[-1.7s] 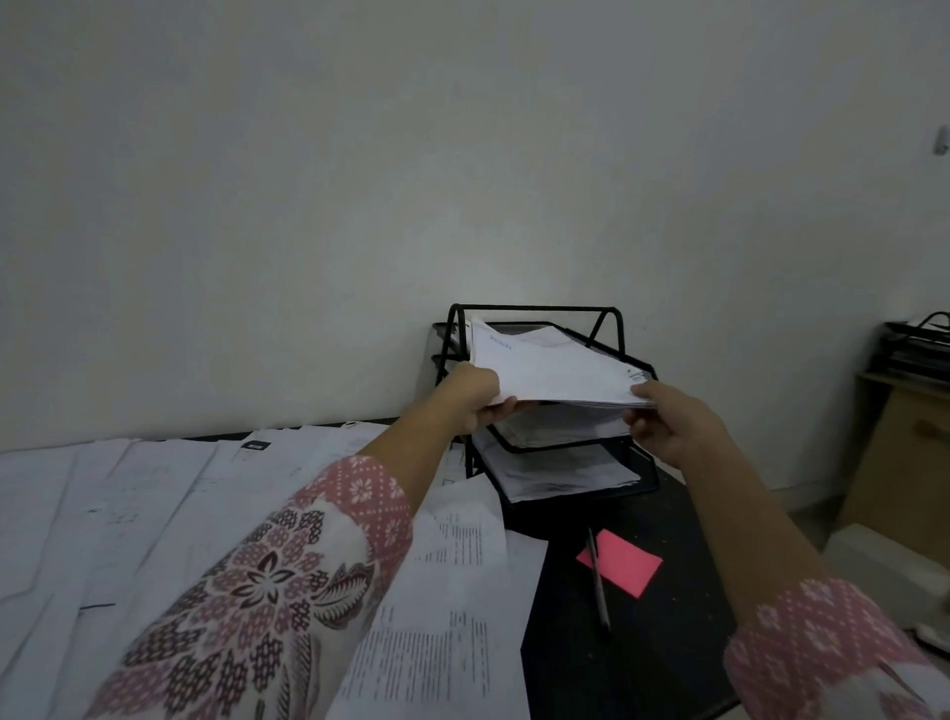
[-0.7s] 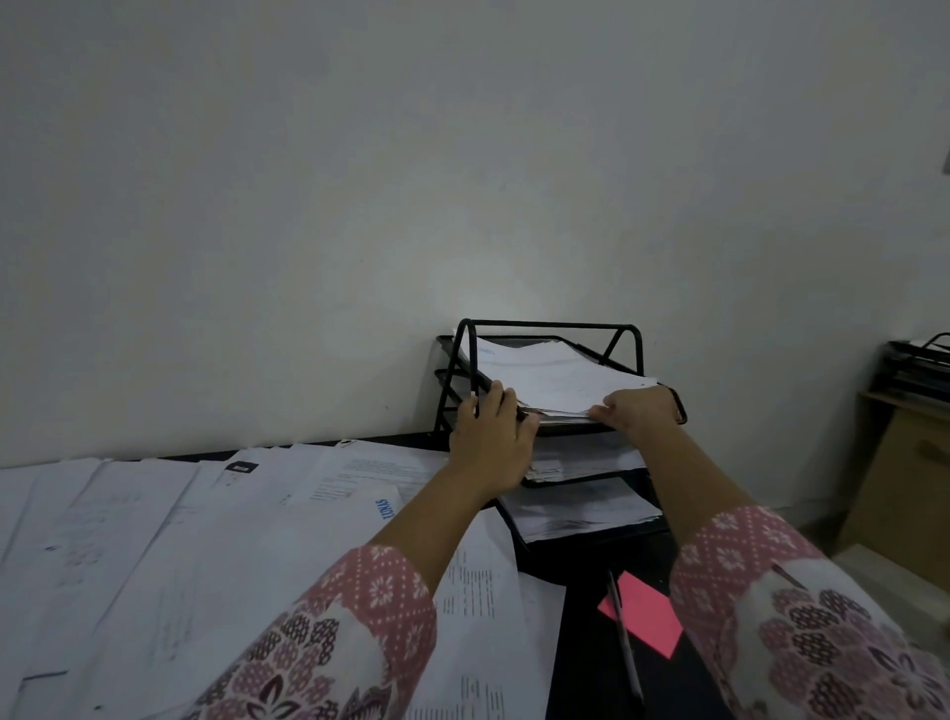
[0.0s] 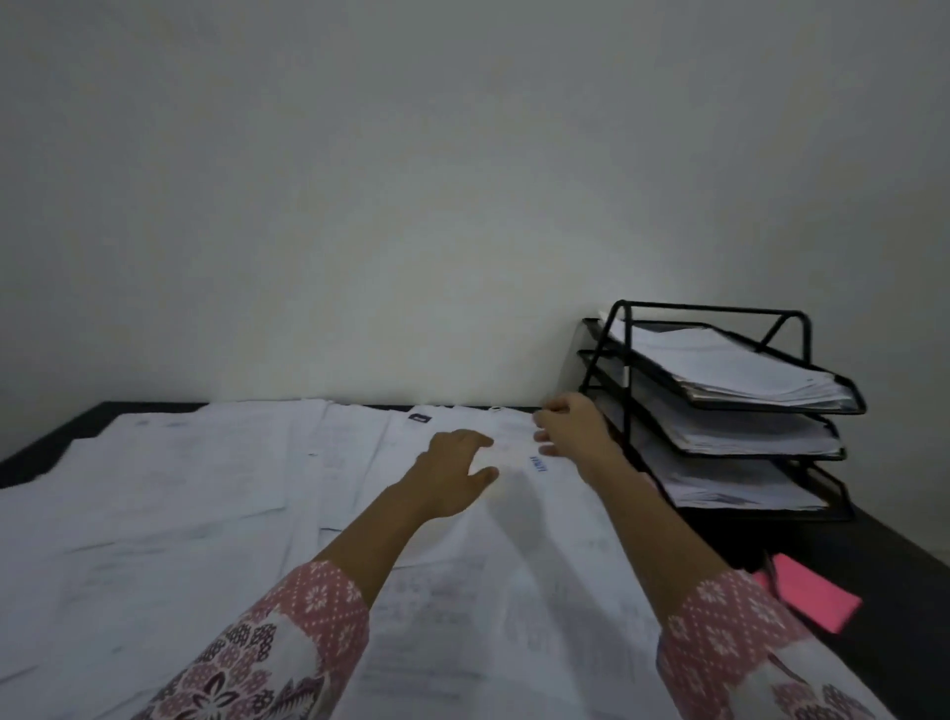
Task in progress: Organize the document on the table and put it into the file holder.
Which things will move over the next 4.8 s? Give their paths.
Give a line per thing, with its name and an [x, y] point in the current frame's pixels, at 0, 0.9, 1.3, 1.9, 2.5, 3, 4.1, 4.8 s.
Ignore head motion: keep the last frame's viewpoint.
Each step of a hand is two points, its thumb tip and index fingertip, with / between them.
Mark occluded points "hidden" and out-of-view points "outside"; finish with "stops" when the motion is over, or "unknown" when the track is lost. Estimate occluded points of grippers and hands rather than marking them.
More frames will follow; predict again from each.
handwritten papers with blue stamp: hidden [207, 465] [201, 470] [279, 497] [315, 476] [295, 519] [318, 465] [400, 514]
left hand: [495, 466]/[488, 438] [266, 498]/[250, 499] [276, 500]/[253, 520] [154, 498]/[128, 488] [185, 492]/[172, 482] [232, 499]/[214, 466] [250, 479]/[237, 448] [334, 470]/[326, 449]
right hand: [537, 415]/[540, 409] [364, 499]/[372, 493] [340, 475]/[336, 487] [368, 509]/[369, 505] [395, 497]/[393, 494] [373, 515]/[378, 513] [566, 494]/[562, 477] [527, 461]/[524, 442]

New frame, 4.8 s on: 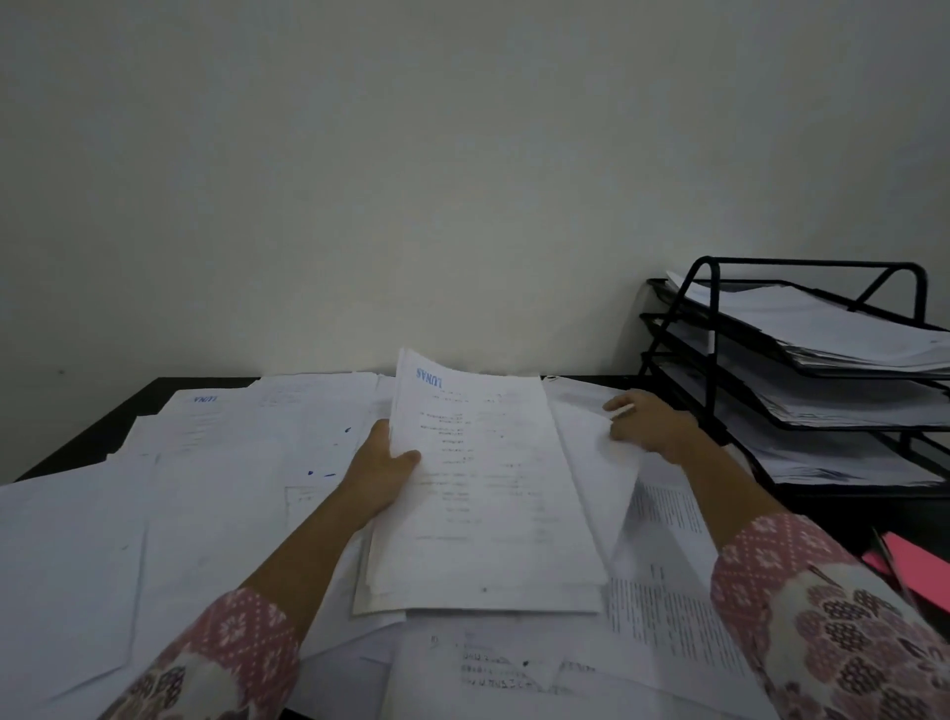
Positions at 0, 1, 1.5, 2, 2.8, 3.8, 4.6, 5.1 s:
handwritten papers with blue stamp: [482, 490] [519, 508] [546, 505] [554, 467] [577, 376] [685, 485] [822, 430] [840, 404]
left hand: [413, 445]/[400, 423] [458, 454]/[459, 440] [475, 451]/[480, 448] [492, 416]/[485, 421] [519, 359]/[505, 339] [631, 447]/[619, 427] [745, 446]/[768, 439] [789, 432]/[765, 408]
right hand: [610, 433]/[605, 414] [634, 469]/[634, 451] [622, 451]/[633, 449] [619, 395]/[616, 374] [665, 348]/[673, 328] [808, 467]/[788, 473] [949, 449]/[935, 455] outside

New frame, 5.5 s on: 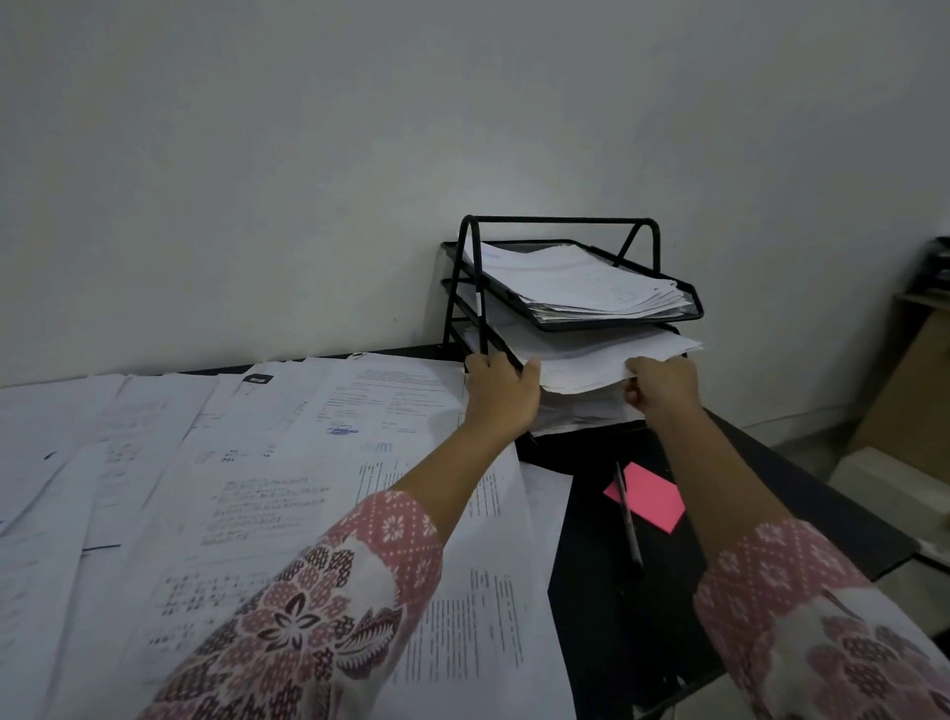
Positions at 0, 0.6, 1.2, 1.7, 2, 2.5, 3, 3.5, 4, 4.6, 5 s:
handwritten papers with blue stamp: [586, 353] [579, 346] [548, 336] stops
mostly blank papers with blue stamp: hidden hidden [29, 600] [29, 600] [29, 600] [9, 631] [41, 604] [203, 542] [265, 534] [298, 354] [292, 342]
left hand: [532, 357]/[508, 358] [531, 370]/[513, 347] [342, 439]/[343, 426] [29, 519]/[35, 493] outside outside outside outside [9, 530]/[10, 519] [123, 389]/[93, 364] [112, 338]/[98, 338]
right hand: [629, 366]/[643, 365] [619, 359]/[630, 352] [423, 391]/[429, 382] [178, 495]/[199, 494] [109, 522]/[143, 524] outside/[80, 505] outside/[79, 514] [212, 522]/[243, 486] [235, 510]/[272, 469] [309, 349]/[330, 318] [313, 336]/[337, 302]

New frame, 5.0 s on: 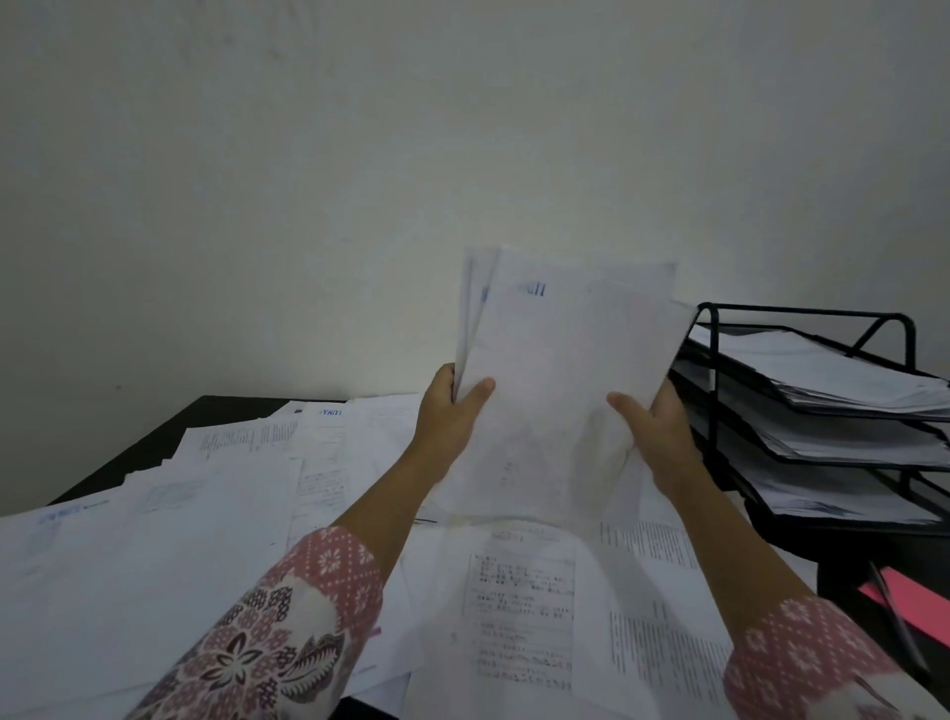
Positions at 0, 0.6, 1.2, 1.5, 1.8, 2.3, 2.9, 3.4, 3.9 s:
mostly blank papers with blue stamp: [557, 393] [519, 405] [485, 420] [452, 445] [433, 478] [454, 468] [468, 471] [467, 481] [456, 487]
left hand: [490, 375]/[482, 375] [454, 405]/[444, 393] [412, 420]/[413, 408] [282, 464]/[279, 462] [168, 527]/[103, 522] [111, 518]/[108, 526] [182, 521]/[176, 512] [283, 543]/[228, 526] [245, 539]/[224, 532]
right hand: [610, 391]/[624, 367] [578, 403]/[579, 401] [541, 415]/[537, 408] [501, 432]/[499, 424] [480, 469]/[482, 461] [494, 466]/[500, 460] [512, 469]/[519, 460] [512, 479]/[517, 471] [506, 482]/[508, 474]

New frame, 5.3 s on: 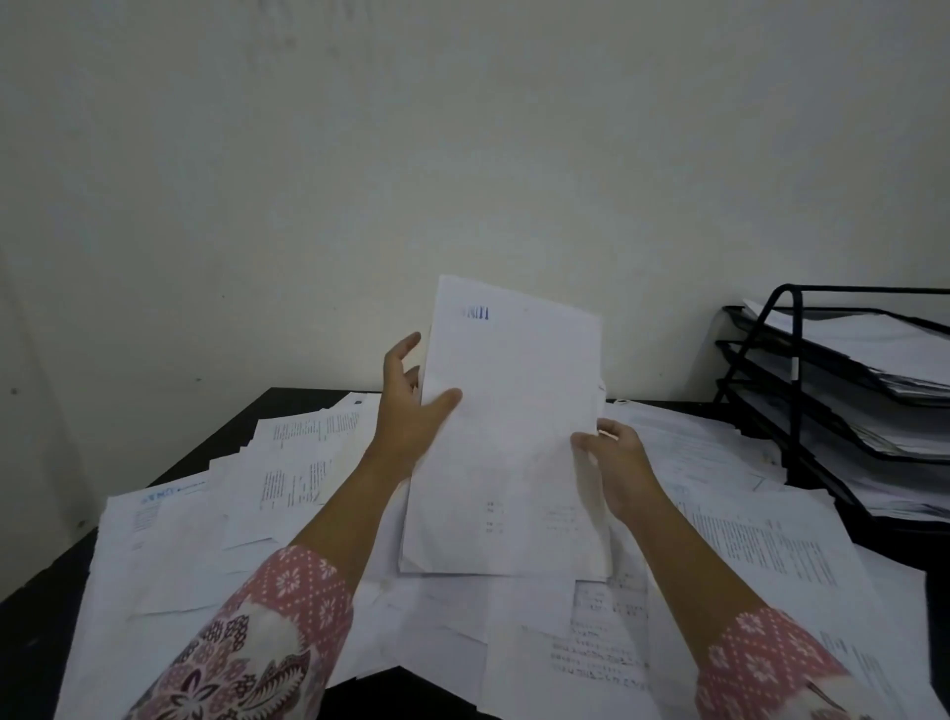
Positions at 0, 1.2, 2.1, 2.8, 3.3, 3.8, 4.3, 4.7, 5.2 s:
mostly blank papers with blue stamp: [508, 434] [577, 384] [784, 403] [932, 410] [941, 358] [932, 352] [899, 352] [904, 345] [926, 354]
left hand: [457, 392]/[420, 336] [533, 326]/[507, 305] [733, 365]/[704, 348] [898, 403]/[861, 385] [931, 367]/[865, 353] [918, 353]/[891, 337] [910, 373]/[880, 365] [887, 369]/[880, 342] [692, 489]/[659, 462]
right hand: [571, 436]/[585, 425] [667, 336]/[669, 327] [914, 385]/[926, 407] outside outside outside outside outside [817, 461]/[823, 459]

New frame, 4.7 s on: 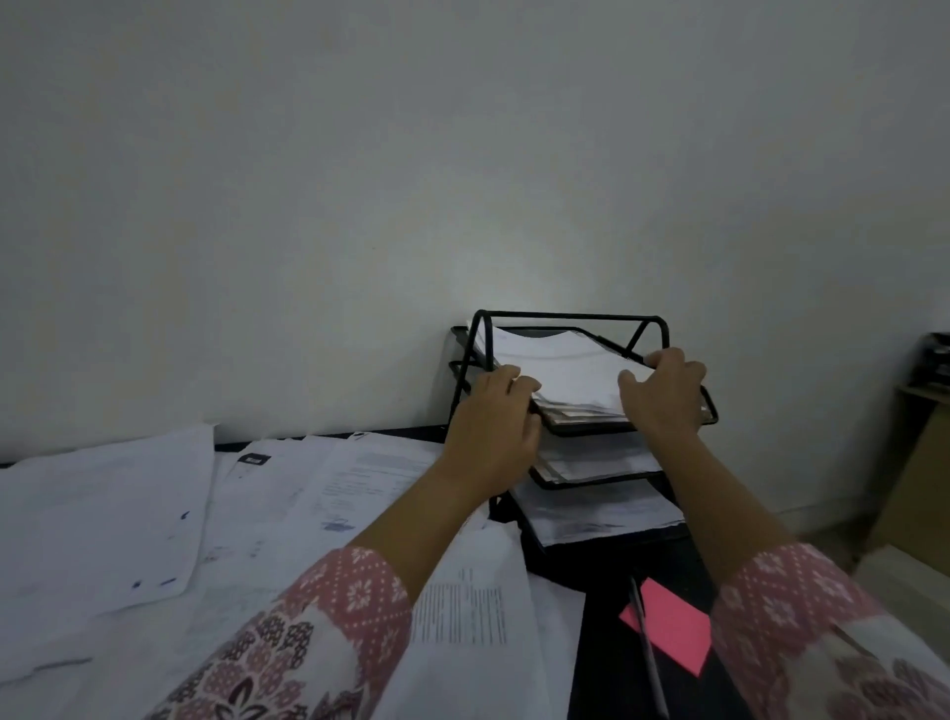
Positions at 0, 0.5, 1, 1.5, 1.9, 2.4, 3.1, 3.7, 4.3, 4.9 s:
papers with printed text blocks: [468, 631] [468, 631] [452, 671] [394, 633] [369, 575] [388, 590] [392, 584] [385, 578] [316, 537] [177, 519]
left hand: [536, 408]/[535, 377] [366, 568]/[339, 534] [368, 620]/[326, 549] [281, 560]/[284, 550] [266, 511]/[266, 509] [288, 521]/[276, 518] [345, 522]/[294, 491] [324, 513]/[296, 494] [193, 493]/[192, 501] outside
right hand: [629, 371]/[651, 361] [485, 511]/[491, 508] [441, 588]/[504, 539] [418, 568]/[481, 522] [398, 531]/[448, 498] [459, 534]/[469, 493] [437, 544]/[446, 507] [436, 546]/[439, 511] [368, 524]/[422, 483] [286, 668]/[327, 586]

